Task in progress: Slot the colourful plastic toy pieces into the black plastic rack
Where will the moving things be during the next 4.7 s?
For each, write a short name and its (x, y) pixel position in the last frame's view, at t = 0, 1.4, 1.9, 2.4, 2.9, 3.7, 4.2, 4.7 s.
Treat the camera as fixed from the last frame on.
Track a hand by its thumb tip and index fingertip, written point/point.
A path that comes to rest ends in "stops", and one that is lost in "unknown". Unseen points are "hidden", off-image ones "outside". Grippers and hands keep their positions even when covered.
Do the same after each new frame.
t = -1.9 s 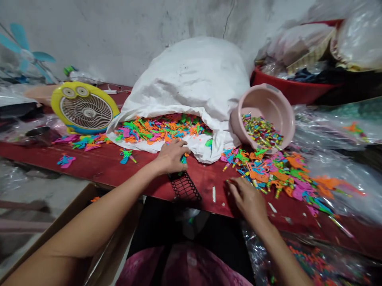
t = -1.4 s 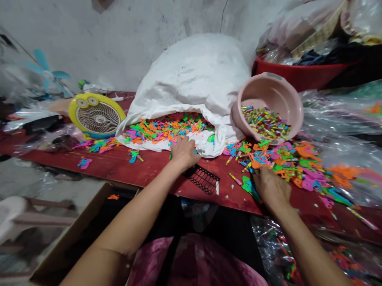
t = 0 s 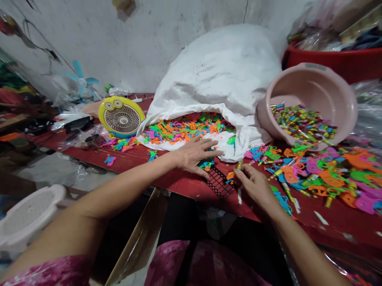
black plastic rack: (216, 180) (211, 177) (202, 170) (204, 170) (205, 173) (206, 173) (208, 174) (210, 174)
left hand: (210, 176)/(223, 154) (190, 163)/(188, 155) (196, 170)/(194, 169) (196, 170)/(195, 169) (196, 168)/(195, 167) (193, 163)/(195, 158) (195, 156)/(197, 157) (195, 160)/(196, 157)

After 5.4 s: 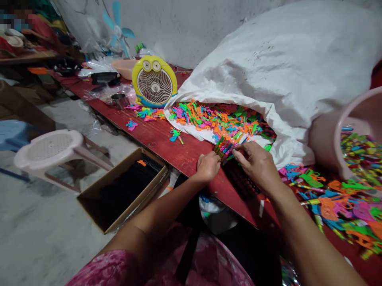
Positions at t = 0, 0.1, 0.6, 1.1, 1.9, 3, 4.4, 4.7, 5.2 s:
black plastic rack: (239, 176) (239, 175) (237, 173) (243, 175) (242, 173) (253, 175) (247, 173) stops
orange and blue plastic toy piece: (269, 188) (269, 188) (269, 188) (269, 188) (269, 188) (267, 183) (259, 171) (255, 166) (254, 162)
left hand: (219, 162)/(219, 164) (219, 162)/(218, 161) (220, 158)/(215, 147) (226, 167)/(219, 152) (261, 172)/(257, 166) (260, 169)/(265, 164) (258, 167)/(261, 161) (253, 168)/(261, 160) (262, 178)/(261, 162)
right hand: (234, 151)/(236, 152) (234, 149)/(237, 144) (234, 147)/(234, 147) (261, 181)/(263, 173) (240, 178)/(235, 174) (274, 185)/(267, 177) (251, 175)/(249, 185) (246, 174)/(246, 175) (245, 175)/(239, 172)

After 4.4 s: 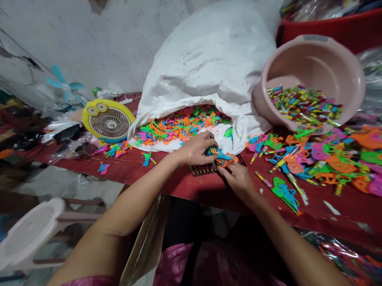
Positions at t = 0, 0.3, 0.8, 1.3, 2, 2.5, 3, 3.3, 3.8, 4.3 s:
black plastic rack: (214, 166) (216, 165) (216, 165) (216, 166) (216, 166) (216, 166) (216, 166) (219, 168) (227, 178) (229, 177)
orange and blue plastic toy piece: (225, 159) (218, 156) (214, 153) (215, 155) (215, 153) (213, 152) (213, 154) (215, 158) (224, 170) (225, 170)
green and blue plastic toy piece: (284, 193) (284, 193) (284, 193) (284, 193) (284, 193) (284, 193) (284, 193) (280, 186) (278, 178) (285, 175)
left hand: (216, 158)/(218, 150) (214, 160)/(219, 149) (223, 167)/(220, 151) (215, 161)/(217, 151) (223, 162)/(221, 153) (219, 160)/(218, 153) (217, 160)/(216, 154) (218, 166)/(218, 161) (220, 180)/(233, 166) (220, 179)/(224, 170)
right hand: (219, 166)/(224, 175) (217, 167)/(219, 167) (217, 167)/(213, 167) (216, 168)/(216, 171) (216, 168)/(216, 170) (216, 170)/(216, 168) (222, 174)/(219, 168) (275, 189)/(274, 188) (283, 188)/(273, 187) (276, 184)/(276, 182)

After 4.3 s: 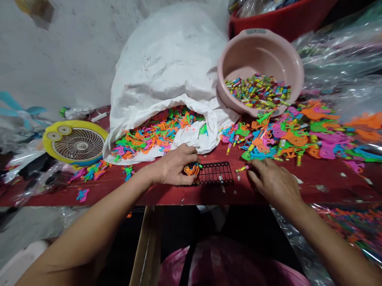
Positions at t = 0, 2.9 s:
black plastic rack: (204, 174) (196, 186)
orange and blue plastic toy piece: (192, 170) (183, 186)
green and blue plastic toy piece: (254, 159) (229, 166)
left hand: (195, 178)/(199, 168) (186, 193)/(201, 179)
right hand: (248, 169)/(249, 167) (219, 169)/(215, 167)

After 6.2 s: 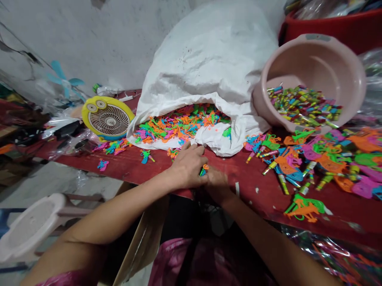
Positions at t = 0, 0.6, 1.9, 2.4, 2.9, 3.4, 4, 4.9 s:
black plastic rack: (200, 184) (205, 184) (209, 176) (196, 176) (195, 177) (197, 181) (192, 181) (191, 180)
green and blue plastic toy piece: (204, 171) (203, 159) hidden hidden hidden hidden hidden hidden
pink and orange plastic toy piece: hidden hidden (245, 164) (223, 166) (231, 167) (244, 158) stops
left hand: (208, 177)/(203, 169) (208, 166)/(204, 158) (211, 153)/(212, 140) (208, 157)/(211, 155) (207, 155)/(212, 154) (176, 154)/(178, 152) (197, 175)/(188, 162) (194, 168)/(190, 160)

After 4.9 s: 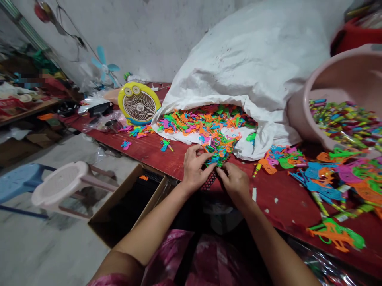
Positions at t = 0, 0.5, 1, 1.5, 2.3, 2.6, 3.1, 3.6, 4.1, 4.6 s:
black plastic rack: (213, 172) (213, 168) (212, 170) (212, 169) (205, 170) (207, 168) (207, 165) (209, 168) (212, 168) (212, 167)
left hand: (216, 163)/(213, 154) (215, 164)/(210, 155) (217, 164)/(210, 155) (214, 165)/(210, 164) (214, 165)/(211, 158) (219, 160)/(214, 156) (218, 158)/(213, 159) (218, 156)/(215, 151) (223, 151)/(221, 151) (209, 164)/(207, 157)
right hand: (218, 168)/(219, 171) (218, 165)/(218, 168) (218, 166)/(218, 166) (219, 167)/(219, 164) (218, 163)/(221, 170) (217, 163)/(221, 169) (218, 162)/(220, 166) (229, 164)/(228, 161) (225, 164)/(222, 161) (221, 163)/(221, 161)

